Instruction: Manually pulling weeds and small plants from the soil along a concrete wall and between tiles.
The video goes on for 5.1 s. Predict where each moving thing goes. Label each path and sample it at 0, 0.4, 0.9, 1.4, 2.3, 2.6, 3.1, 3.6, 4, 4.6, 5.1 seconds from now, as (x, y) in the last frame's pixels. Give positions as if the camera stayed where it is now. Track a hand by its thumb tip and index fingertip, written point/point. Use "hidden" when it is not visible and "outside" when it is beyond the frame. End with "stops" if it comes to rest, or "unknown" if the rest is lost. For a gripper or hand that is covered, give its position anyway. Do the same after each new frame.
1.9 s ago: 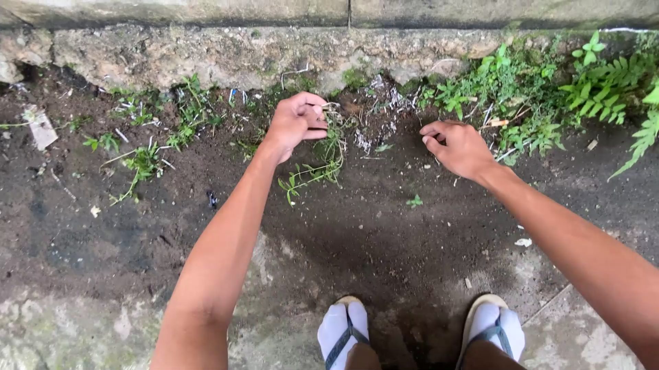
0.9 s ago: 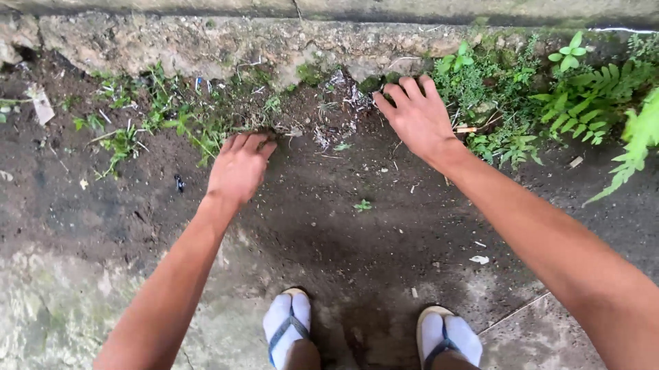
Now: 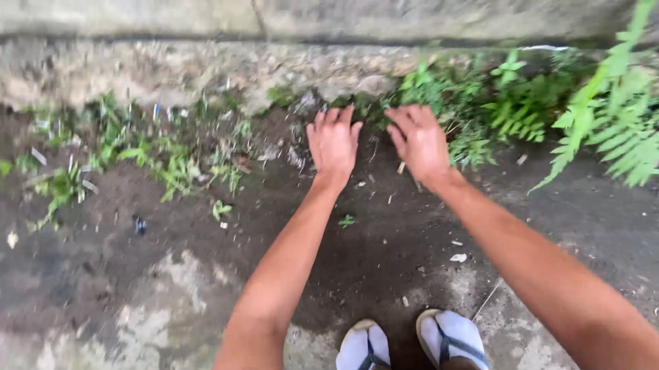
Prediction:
small bright green weed tuft: (404, 98) (404, 98) (404, 98) (392, 100) (402, 127) (387, 142) (342, 148) (302, 160) stops
left hand: (359, 124)/(351, 110) (362, 114)/(359, 114) (369, 137)/(360, 122) (380, 110)/(376, 115) (407, 117)/(397, 116) (396, 127)/(393, 121) (352, 151)/(348, 138) (374, 154)/(354, 122) (398, 111)/(395, 102) (399, 103)/(382, 103) (392, 105)/(393, 107)
right hand: (390, 127)/(387, 115) (412, 128)/(407, 113) (405, 118)/(401, 101) (411, 111)/(407, 105) (405, 144)/(400, 133) (411, 150)/(406, 135) (392, 125)/(399, 96) (392, 114)/(394, 116) (414, 135)/(412, 129) (409, 106)/(401, 99) (420, 99)/(410, 93)

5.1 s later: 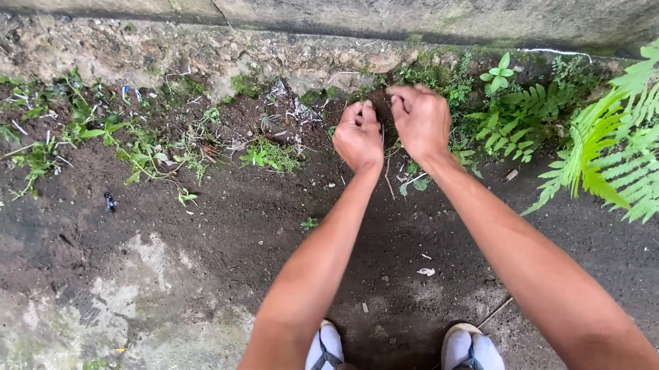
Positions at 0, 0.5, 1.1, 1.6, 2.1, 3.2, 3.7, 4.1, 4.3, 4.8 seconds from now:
bushy small-leaved weed: (453, 108) (428, 106) (413, 153) (419, 168) (419, 168) (419, 168) (419, 168) (419, 168) (419, 168) (424, 181)
left hand: (368, 105)/(370, 106) (346, 146)/(354, 127) (394, 145)/(393, 112) (391, 150)/(398, 146) (395, 111)/(395, 95) (377, 98)/(380, 101) (388, 80)/(409, 66) (387, 105)/(398, 78) (401, 101)/(405, 97) (412, 176)/(417, 160)
right hand: (397, 102)/(386, 94) (405, 115)/(406, 99) (414, 138)/(408, 136) (422, 136)/(418, 112) (427, 124)/(421, 125) (453, 123)/(458, 103) (437, 99)/(465, 93) (447, 86)/(458, 92) (440, 112)/(442, 103) (460, 124)/(462, 118)

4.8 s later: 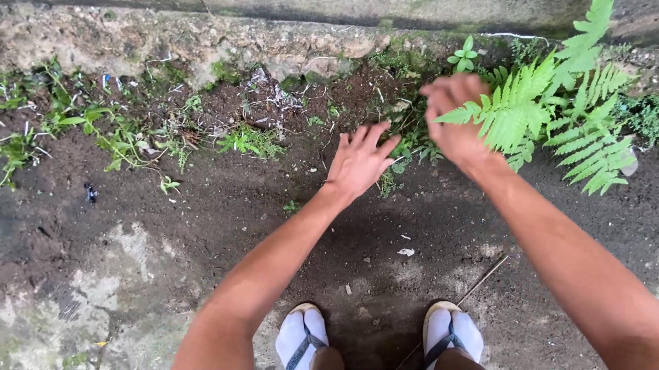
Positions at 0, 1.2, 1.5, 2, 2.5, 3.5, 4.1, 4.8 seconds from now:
bushy small-leaved weed: (396, 154) (373, 164) (373, 164) (373, 164) (368, 166) (351, 158) (269, 135) (269, 135)
large fern plant: (556, 108) (556, 108) (556, 108) (556, 108) (556, 108) (556, 108) (556, 108) (630, 124)
left hand: (388, 155)/(392, 140) (338, 151)/(340, 137) (363, 130)/(366, 119) (352, 144)/(359, 140) (347, 150)/(356, 148) (371, 179)/(376, 167) (335, 118)/(340, 105) (357, 179)/(384, 166)
right hand: (429, 101)/(432, 96) (425, 129)/(419, 117) (434, 117)/(434, 105) (451, 107)/(454, 92) (455, 107)/(450, 103) (404, 154)/(401, 140) (351, 152)/(351, 136) (531, 107)/(544, 83)

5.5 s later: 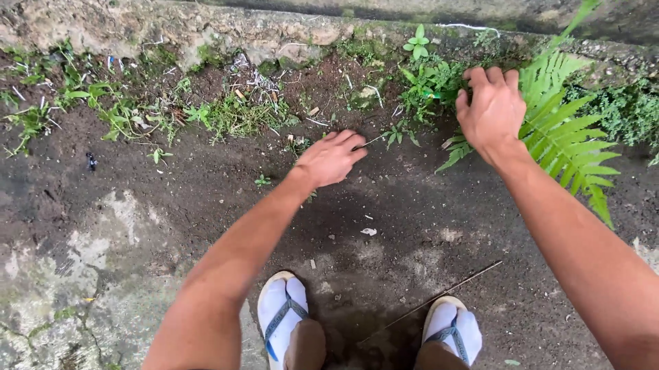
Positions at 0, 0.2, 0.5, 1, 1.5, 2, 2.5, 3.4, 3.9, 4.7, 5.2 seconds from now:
small fern sprig: (419, 95) (419, 95) (419, 95) (419, 95) (419, 95) (413, 108) (407, 121) (356, 133) stops
broad-leaved seedling: (417, 43) (417, 43) (417, 43) (417, 43) (417, 43) (417, 43) (417, 43) (417, 43) (417, 43) (413, 87) (422, 70)
large fern plant: (551, 118) (569, 122) (559, 107) (559, 107) (559, 107) (559, 107) (580, 105) (564, 118) (565, 121) (573, 117) (575, 116)
left hand: (343, 163)/(362, 155) (321, 170)/(316, 162) (325, 170)/(325, 163) (420, 107)/(424, 83) (399, 109)/(411, 101) (376, 153)/(388, 149) (404, 139)/(410, 131) (413, 113)/(414, 105) (409, 114)/(411, 112) (404, 88)/(418, 83) (420, 75)/(421, 53)
right hand: (468, 96)/(471, 76) (475, 87)/(480, 75) (434, 92)/(442, 71) (467, 98)/(475, 76) (464, 103)/(468, 87) (433, 87)/(428, 75) (525, 59)/(521, 54) (480, 92)/(487, 83) (480, 92)/(486, 83) (487, 97)/(488, 86) (485, 97)/(488, 87)

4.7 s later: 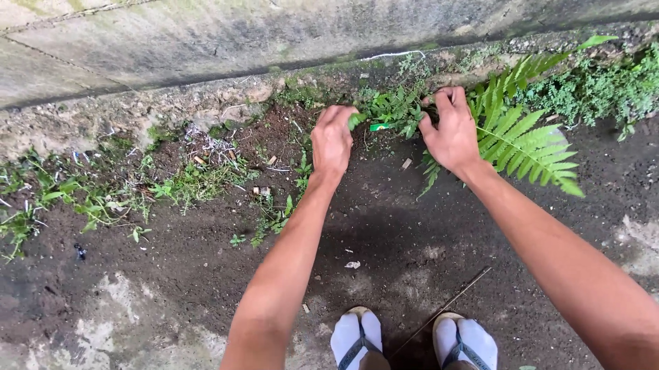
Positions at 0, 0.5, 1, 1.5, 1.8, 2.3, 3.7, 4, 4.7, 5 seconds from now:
broad-leaved seedling: (356, 119) (359, 104) (362, 105) hidden hidden hidden hidden hidden hidden hidden
large fern plant: (507, 128) (507, 128) (505, 123) (502, 104) (509, 107) (500, 120) (484, 161) (494, 161) (441, 178) (423, 182)
left hand: (347, 122)/(359, 115) (358, 108)/(351, 89) (355, 108)/(365, 104) (369, 132)/(371, 118) (399, 112)/(400, 82) (403, 103)/(407, 101) (434, 106)/(418, 115) (432, 109)/(417, 116) (427, 119)/(419, 117) (424, 124)/(420, 125)
right hand: (426, 118)/(426, 106) (424, 118)/(424, 108) (416, 109)/(417, 98) (400, 106)/(408, 96) (420, 113)/(423, 110) (430, 119)/(436, 126) (432, 150)/(432, 123) (427, 151)/(429, 130) (422, 107)/(430, 111) (423, 113)/(423, 115)

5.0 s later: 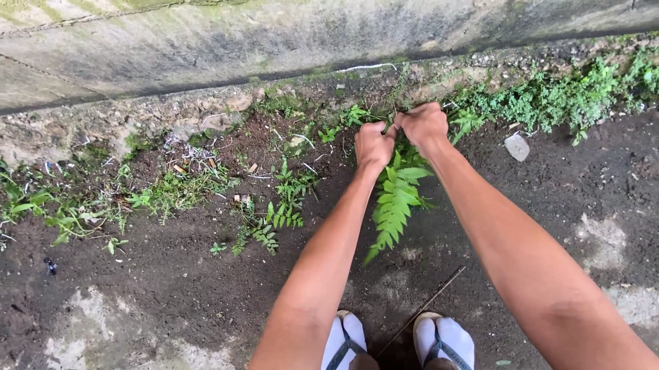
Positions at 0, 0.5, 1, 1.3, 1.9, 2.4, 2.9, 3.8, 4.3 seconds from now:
large fern plant: (399, 187) (391, 203) (381, 217) (353, 234) (209, 226) (203, 218) stops
left hand: (399, 133)/(395, 134) (393, 152)/(389, 151) (383, 167)/(380, 165) (360, 185)/(360, 189) (221, 192)/(228, 179) (314, 158)/(307, 139) (327, 144)/(331, 140) (345, 111)/(346, 108) (347, 143)/(335, 133)
right hand: (398, 122)/(398, 124) (394, 140)/(391, 142) (385, 158)/(388, 152) (361, 173)/(364, 167) (337, 168)/(333, 159) (351, 122)/(359, 101) (352, 129)/(348, 126) (374, 139)/(369, 129) (354, 129)/(359, 110)

